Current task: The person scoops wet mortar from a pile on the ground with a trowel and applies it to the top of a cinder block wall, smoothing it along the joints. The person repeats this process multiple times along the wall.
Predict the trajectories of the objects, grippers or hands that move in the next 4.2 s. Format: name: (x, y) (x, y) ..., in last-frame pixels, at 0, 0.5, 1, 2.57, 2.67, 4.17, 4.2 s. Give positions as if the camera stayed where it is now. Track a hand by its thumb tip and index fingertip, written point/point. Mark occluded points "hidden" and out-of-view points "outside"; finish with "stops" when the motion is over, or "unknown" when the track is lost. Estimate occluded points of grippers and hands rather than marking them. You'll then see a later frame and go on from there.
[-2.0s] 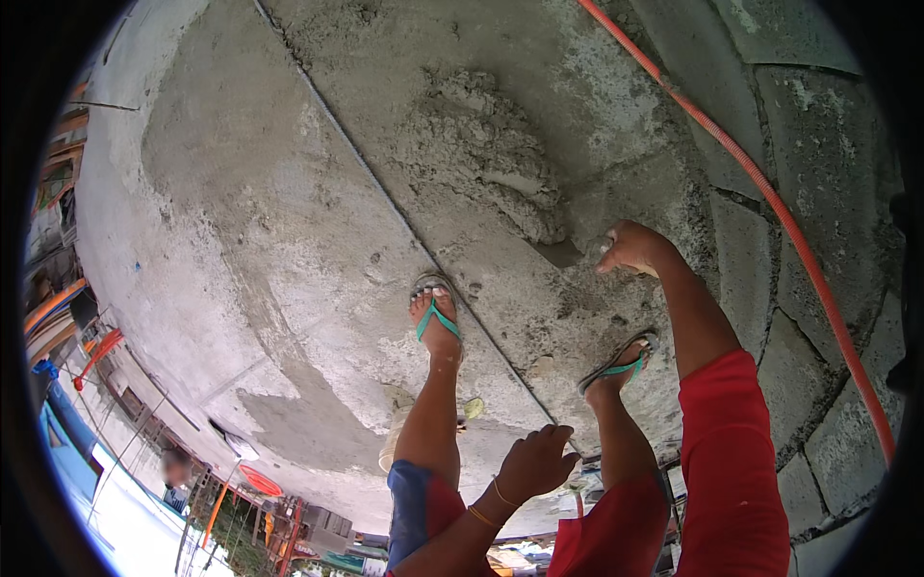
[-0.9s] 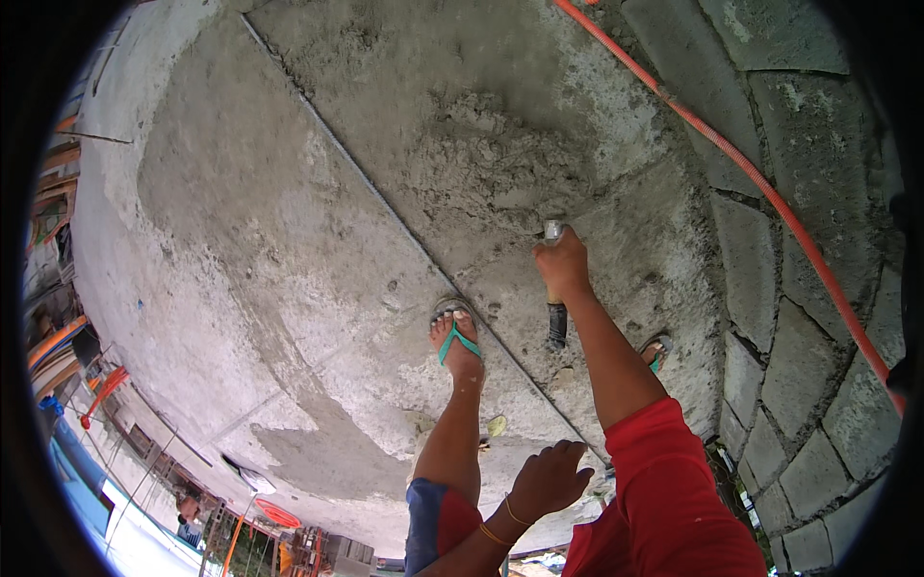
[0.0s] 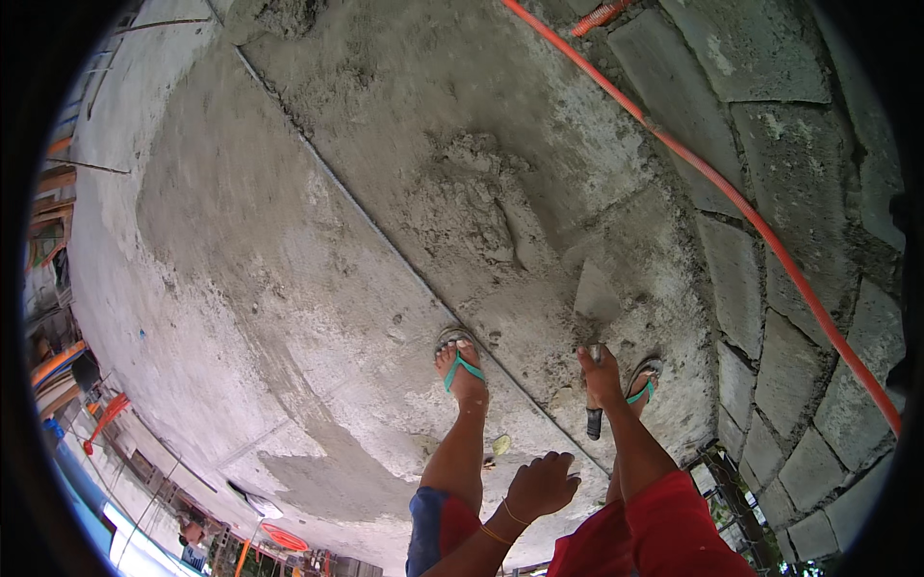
metal masonry trowel: (595, 335) (533, 279) (696, 514) hidden hidden (537, 210) (544, 218)
left hand: (577, 479)/(568, 460) (574, 479)/(563, 456) (553, 488)/(543, 470) outside outside (610, 469)/(598, 444) (613, 468)/(601, 442)
right hand: (574, 345)/(579, 352) (517, 304)/(525, 299) (682, 555)/(682, 518) unknown

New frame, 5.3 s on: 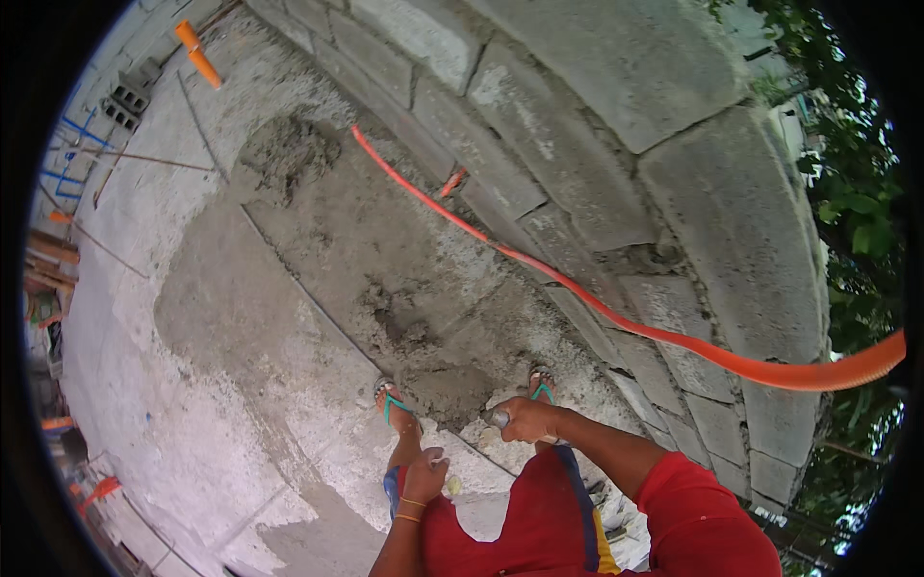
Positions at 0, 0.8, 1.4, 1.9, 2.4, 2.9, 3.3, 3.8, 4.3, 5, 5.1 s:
metal masonry trowel: (487, 414) (797, 512) (821, 459) (820, 472) (822, 466) (787, 505) (794, 483) (810, 473) (811, 472) (808, 503) (810, 490)
left hand: (445, 460)/(439, 452) (425, 463)/(419, 464) (471, 480)/(459, 478) (513, 406)/(503, 402) (530, 402)/(515, 394) (448, 302)/(438, 301) (485, 284)/(478, 286) (480, 273)/(472, 277) (475, 281)/(468, 284) (461, 287)/(453, 287) (466, 294)/(457, 293)
right hand: (506, 438)/(496, 417) (782, 538)/(780, 534) (817, 477)/(819, 466) (816, 490)/(816, 480) (817, 485)/(820, 473) (780, 515)/(767, 519) (789, 499)/(781, 502) (803, 476)/(795, 481) (802, 485)/(795, 489) (804, 511)/(797, 515) (807, 500)/(800, 503)

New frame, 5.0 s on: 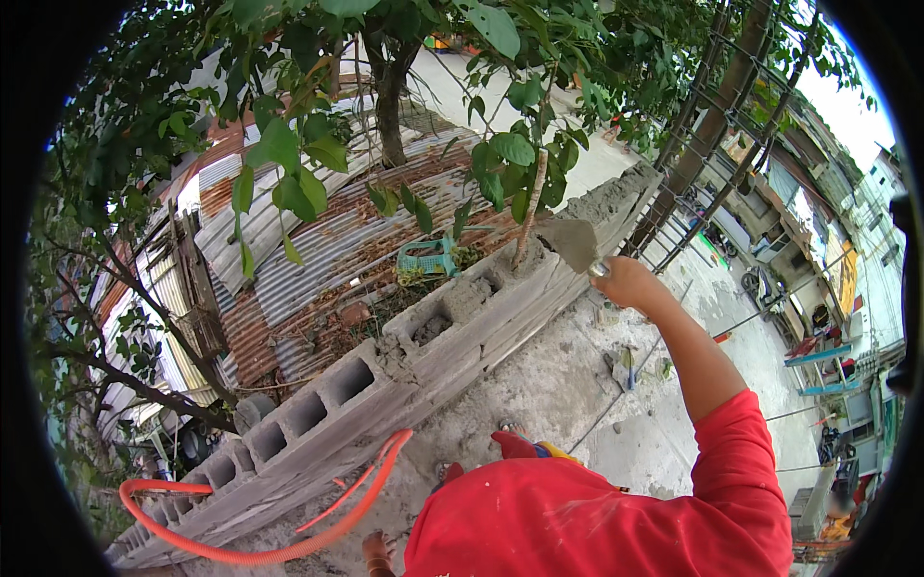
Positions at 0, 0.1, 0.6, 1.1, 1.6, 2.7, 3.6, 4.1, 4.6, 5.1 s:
metal masonry trowel: (593, 264) (578, 261) (532, 249) (603, 288) (565, 311) (469, 326) (464, 545) (476, 513) (476, 483) (442, 511)
left hand: (378, 530)/(381, 529) (382, 529)/(384, 528) (423, 542)/(425, 541) (426, 549)/(425, 548) (381, 532)/(385, 532) outside (520, 524)/(520, 523) (496, 527)/(495, 526) stops
right hand: (595, 283)/(610, 271) (583, 276)/(596, 265) (562, 255)/(543, 238) (614, 309)/(620, 295) (569, 339)/(584, 324) (494, 357)/(487, 330) (470, 548)/(474, 540) (477, 511)/(478, 504) (485, 490)/(480, 477) (452, 517)/(442, 508)

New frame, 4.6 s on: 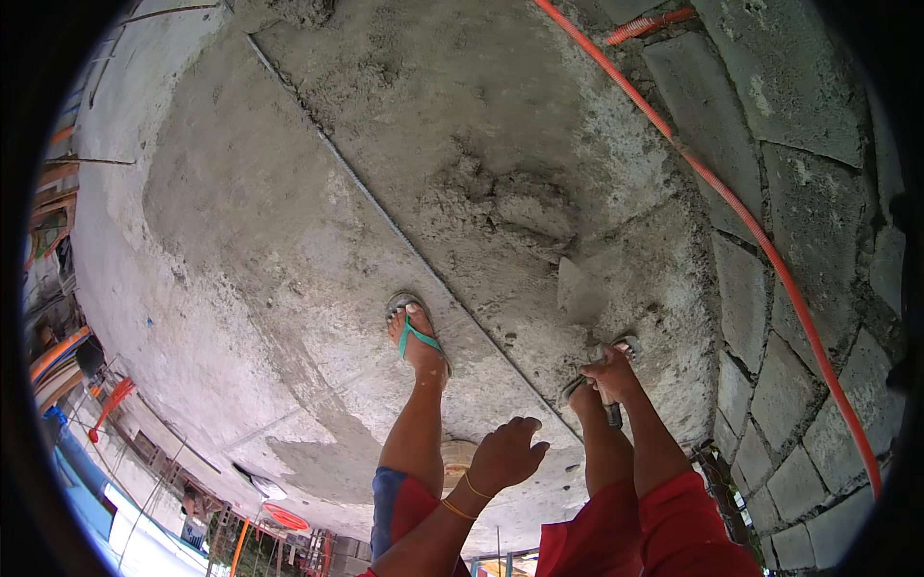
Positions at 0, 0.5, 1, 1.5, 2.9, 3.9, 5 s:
metal masonry trowel: (592, 338) (536, 261) (523, 276) (514, 254) hidden hidden hidden
left hand: (546, 446)/(536, 426) (536, 449)/(529, 429) (531, 445)/(522, 426) (519, 450)/(511, 429) (386, 557)/(359, 515) outside/(373, 574) outside
right hand: (582, 364)/(597, 340) (522, 282)/(544, 261) (512, 300)/(529, 293) (497, 265)/(510, 272) unknown

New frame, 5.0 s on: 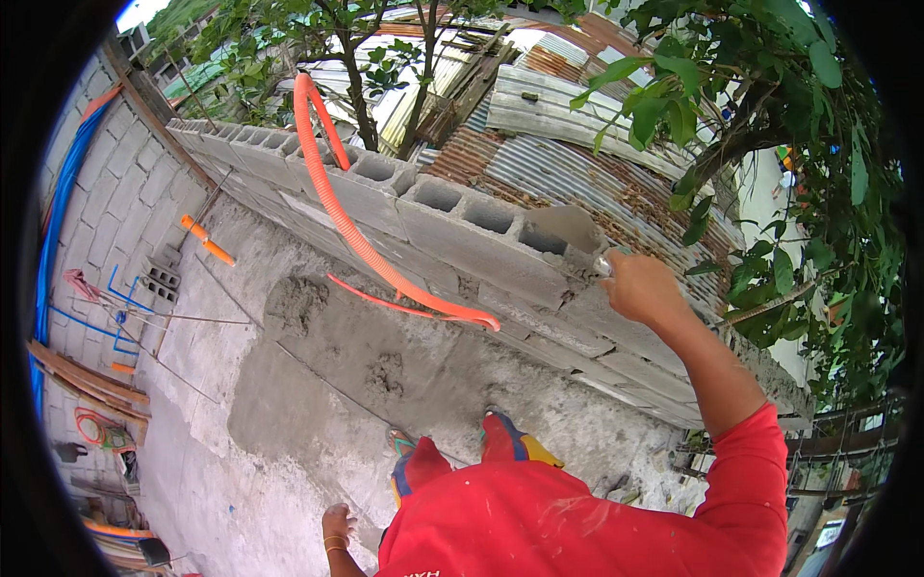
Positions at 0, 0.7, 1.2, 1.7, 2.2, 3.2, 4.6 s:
metal masonry trowel: (596, 258) (415, 416) (401, 398) (415, 386) (417, 388) (483, 408) (509, 413)
left hand: (343, 506)/(345, 505) (381, 449)/(382, 453) (403, 441)/(405, 438) (403, 437)/(404, 434) (395, 434)/(397, 433) (283, 424)/(286, 422) (302, 406)/(305, 404)
right hand: (609, 286)/(619, 267) (412, 421)/(422, 420) (397, 404)/(408, 404) (414, 392)/(426, 390) (413, 399)/(418, 397) (483, 439)/(496, 426) (499, 434)/(507, 434)

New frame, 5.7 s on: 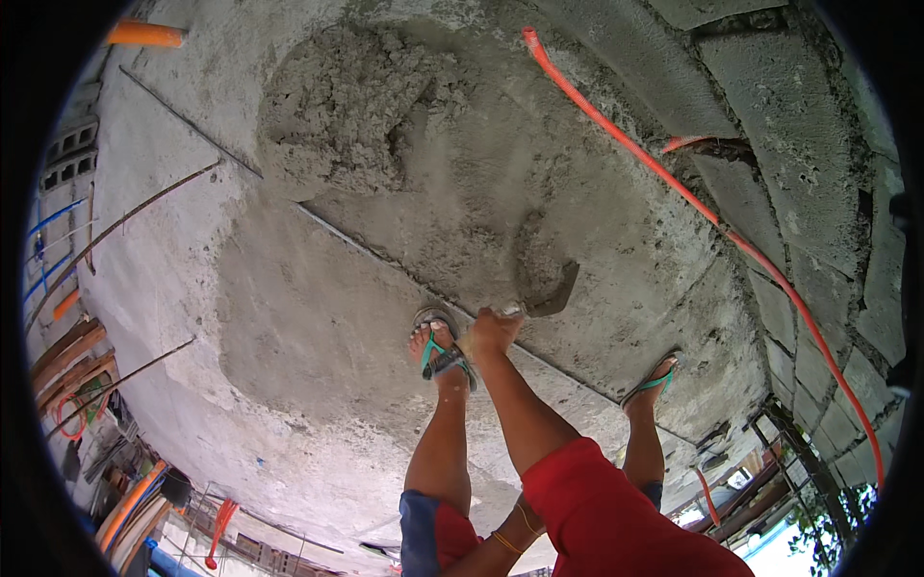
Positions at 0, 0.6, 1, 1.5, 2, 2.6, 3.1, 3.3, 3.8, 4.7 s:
metal masonry trowel: (517, 312) (545, 297) (534, 263) (550, 251) (530, 298) (809, 566) hidden hidden hidden hidden
left hand: (585, 513)/(579, 481) (588, 489)/(583, 464) (586, 479)/(579, 454) (581, 472)/(574, 444) (532, 463)/(520, 434) (349, 506)/(352, 481) (439, 559)/(439, 538) outside/(457, 561) outside (472, 502)/(462, 465)
right hand: (487, 310)/(511, 312) (536, 330)/(549, 310) (552, 282)/(550, 270) (540, 275)/(550, 260) (532, 346)/(535, 303) outside/(802, 569) unknown

